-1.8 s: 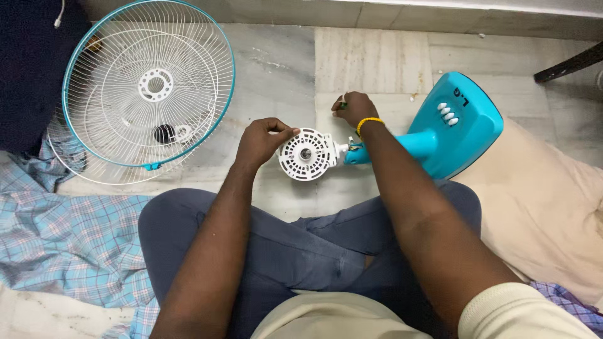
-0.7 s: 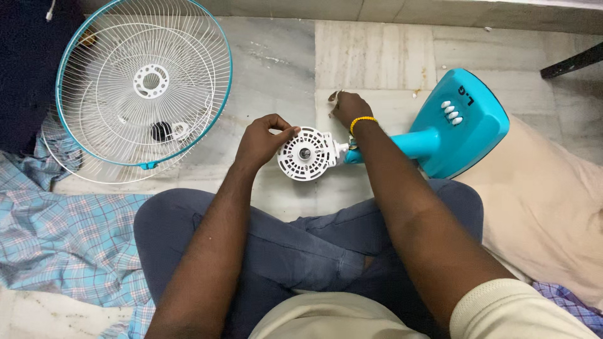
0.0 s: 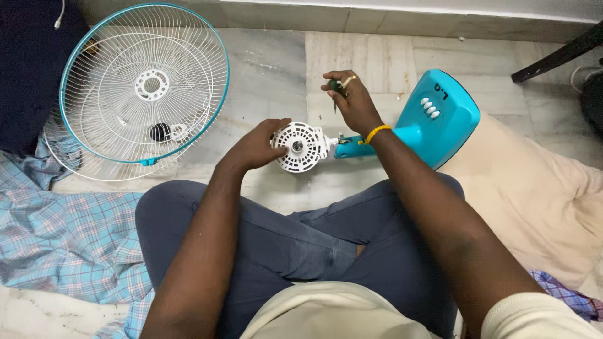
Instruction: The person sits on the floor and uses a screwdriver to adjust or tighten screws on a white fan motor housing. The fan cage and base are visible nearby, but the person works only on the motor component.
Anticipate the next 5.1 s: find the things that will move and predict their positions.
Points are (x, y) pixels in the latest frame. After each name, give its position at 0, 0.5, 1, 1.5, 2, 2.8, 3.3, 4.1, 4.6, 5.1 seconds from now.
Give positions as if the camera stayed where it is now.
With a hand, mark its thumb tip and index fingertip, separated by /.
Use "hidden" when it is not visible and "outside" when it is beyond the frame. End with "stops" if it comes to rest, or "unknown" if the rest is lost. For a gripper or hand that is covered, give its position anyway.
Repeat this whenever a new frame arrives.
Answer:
green-handled screwdriver: (335, 91) (328, 104) (335, 119) (324, 131) (322, 132) (322, 132) (322, 132) (322, 132) (320, 135) (320, 139)
left hand: (289, 152)/(289, 119) (298, 180)/(288, 119) (298, 179)/(291, 118) (299, 180)/(288, 119) stops
right hand: (332, 93)/(327, 79) (328, 112)/(330, 93) (337, 123)/(341, 108) (326, 135)/(328, 118) (325, 137)/(327, 123) (324, 138)/(327, 122) (324, 136)/(327, 121) (324, 137)/(325, 122) (316, 143)/(321, 127) (317, 146)/(322, 129)

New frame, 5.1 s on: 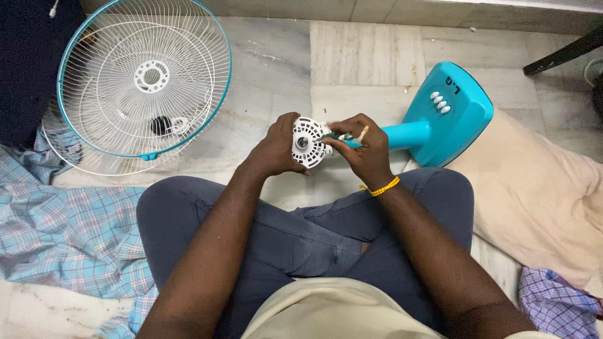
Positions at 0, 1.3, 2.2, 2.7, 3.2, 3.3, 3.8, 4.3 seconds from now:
right hand: (325, 143)/(331, 126) (327, 142)/(330, 129) (326, 141)/(329, 128) (324, 144)/(331, 133) (326, 142)/(337, 133) (328, 138)/(337, 129) (330, 138)/(344, 134) (325, 141)/(344, 140)

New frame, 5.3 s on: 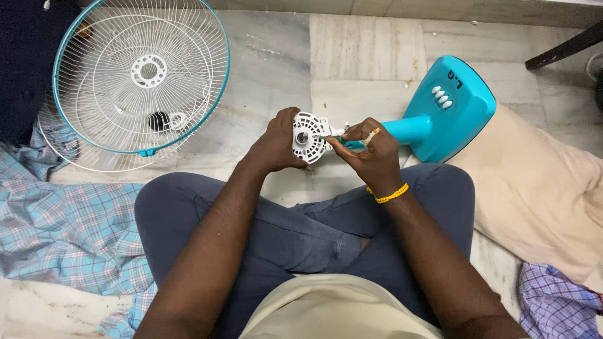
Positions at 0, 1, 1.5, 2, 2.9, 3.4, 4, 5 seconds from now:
right hand: (330, 141)/(348, 141) (323, 140)/(344, 142) (325, 142)/(341, 141) (331, 133)/(338, 126) (331, 137)/(337, 128) (322, 140)/(333, 137) (327, 141)/(330, 129) (338, 135)/(332, 119)

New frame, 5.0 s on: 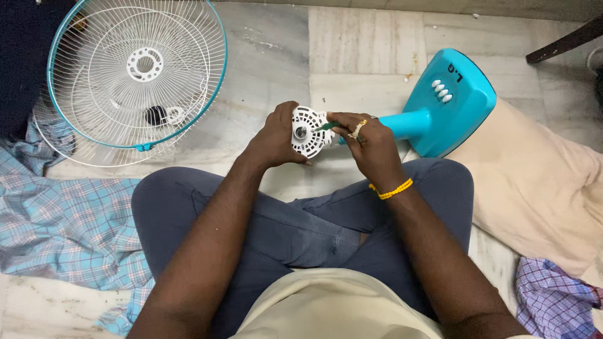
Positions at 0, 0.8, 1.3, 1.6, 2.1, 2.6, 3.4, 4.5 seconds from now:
right hand: (336, 130)/(330, 114) (335, 130)/(333, 114) (326, 132)/(329, 113) (333, 129)/(346, 112) (330, 132)/(335, 119) (325, 136)/(332, 124) (324, 131)/(332, 125) (330, 131)/(327, 107)

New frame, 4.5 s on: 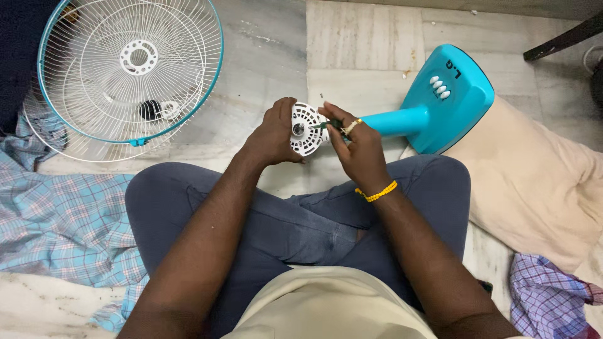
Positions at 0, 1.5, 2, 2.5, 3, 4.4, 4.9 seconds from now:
right hand: (329, 128)/(326, 104) (324, 133)/(328, 123) stops

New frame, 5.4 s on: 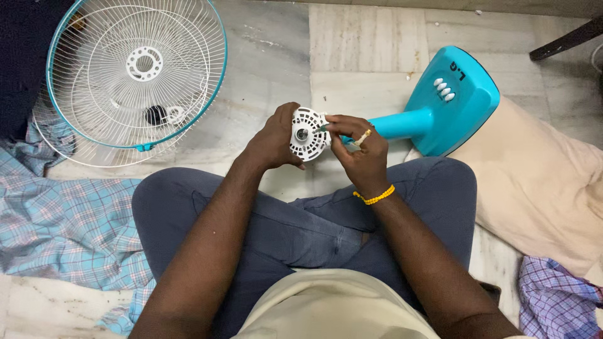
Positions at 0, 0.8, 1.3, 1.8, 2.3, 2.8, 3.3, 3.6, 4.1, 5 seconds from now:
right hand: (332, 134)/(330, 126) (332, 128)/(338, 114) (333, 129)/(330, 118) (333, 130)/(333, 115) (334, 129)/(335, 114) (333, 129)/(334, 114) (335, 130)/(334, 119) stops

